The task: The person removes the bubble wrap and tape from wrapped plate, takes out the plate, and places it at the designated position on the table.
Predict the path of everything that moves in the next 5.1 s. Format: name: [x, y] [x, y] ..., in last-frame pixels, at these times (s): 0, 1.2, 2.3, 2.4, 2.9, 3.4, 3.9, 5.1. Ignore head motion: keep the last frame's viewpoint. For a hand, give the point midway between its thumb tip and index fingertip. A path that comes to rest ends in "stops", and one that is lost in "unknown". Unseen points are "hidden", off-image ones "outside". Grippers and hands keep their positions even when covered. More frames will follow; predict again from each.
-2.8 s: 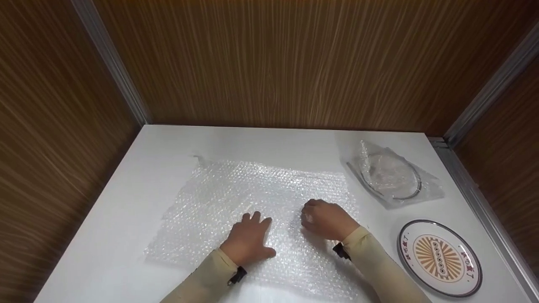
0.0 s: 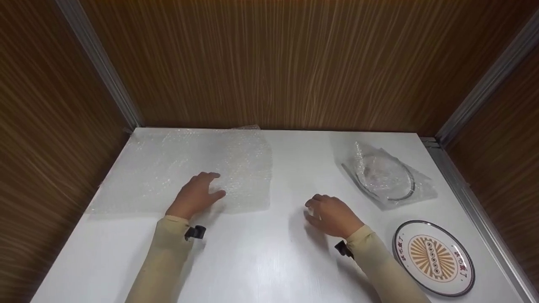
small dark-rimmed plate: [385, 177] [385, 177] [385, 177] [385, 177] [383, 174] [379, 174] [379, 175] [372, 178]
folded bubble wrap with tape: [387, 178] [387, 178] [387, 178] [387, 178] [380, 174] [377, 173] [377, 174] [371, 178]
left hand: [226, 181] [254, 198] [242, 206] [242, 206] [241, 208] [241, 211] [241, 211] [245, 208]
right hand: [311, 209] [321, 195] [354, 178] [364, 172] [382, 166] [381, 173] [379, 178] [374, 184]

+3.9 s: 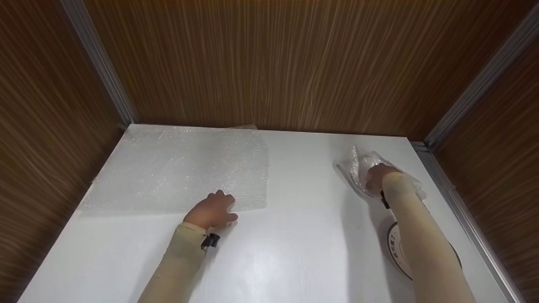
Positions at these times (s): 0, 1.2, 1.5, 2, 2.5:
small dark-rimmed plate: [373, 177] [366, 180] [362, 180] [347, 182] [325, 189]
folded bubble wrap with tape: [371, 176] [365, 179] [361, 179] [346, 181] [324, 188]
right hand: [373, 180] [367, 185] [365, 189] [348, 188] [335, 195]

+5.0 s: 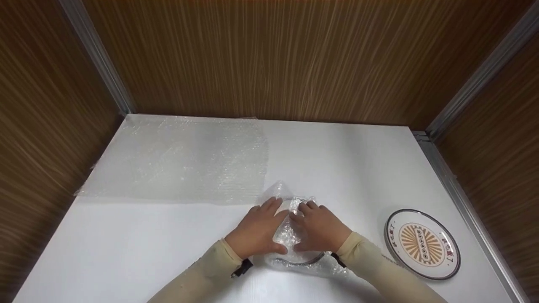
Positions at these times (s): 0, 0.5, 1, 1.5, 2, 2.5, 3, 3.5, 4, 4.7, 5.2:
right hand: [297, 230] [316, 209] [326, 227] [328, 229] [326, 225] [324, 223] [316, 222] [326, 219] [327, 218] [326, 227] [325, 223]

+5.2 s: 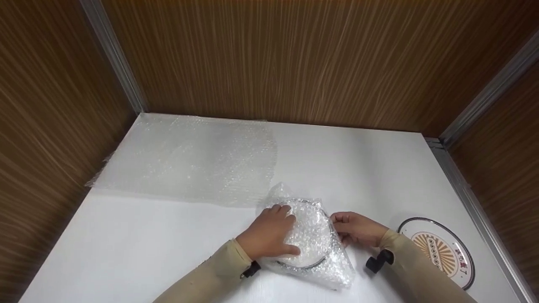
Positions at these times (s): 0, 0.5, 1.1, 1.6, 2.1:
left hand: [301, 234] [304, 235] [305, 233] [307, 228] [310, 225]
right hand: [333, 228] [342, 232] [345, 223] [327, 214] [335, 209]

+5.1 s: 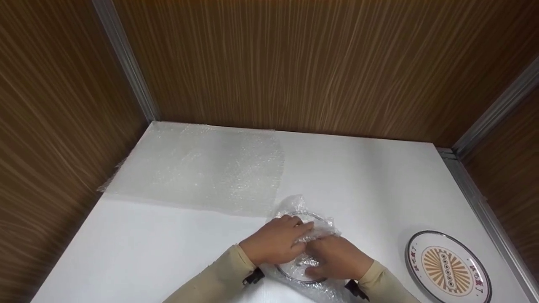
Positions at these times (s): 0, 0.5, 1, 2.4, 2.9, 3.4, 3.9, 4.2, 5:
folded bubble wrap with tape: [305, 247] [304, 246] [302, 245] [292, 244] [289, 243] stops
left hand: [313, 231] [307, 229] [297, 207] [239, 163] [226, 178] [210, 193] unknown
right hand: [309, 262] [306, 252] [308, 252] [308, 258] [306, 256] [307, 257] [306, 257] [306, 254] [308, 246]

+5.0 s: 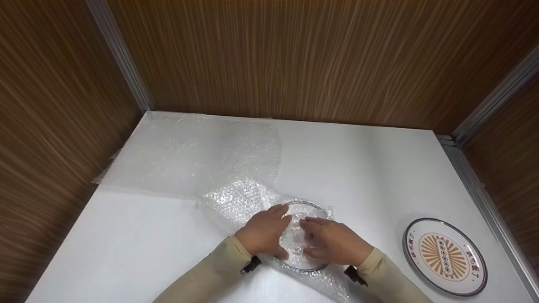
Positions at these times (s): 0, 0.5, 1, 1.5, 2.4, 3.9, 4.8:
left hand: [293, 235] [290, 241] [282, 248] [284, 246] [284, 248] [285, 251] [288, 251]
right hand: [306, 235] [307, 238] [305, 239] [312, 230] [330, 216] [399, 217] [396, 209]

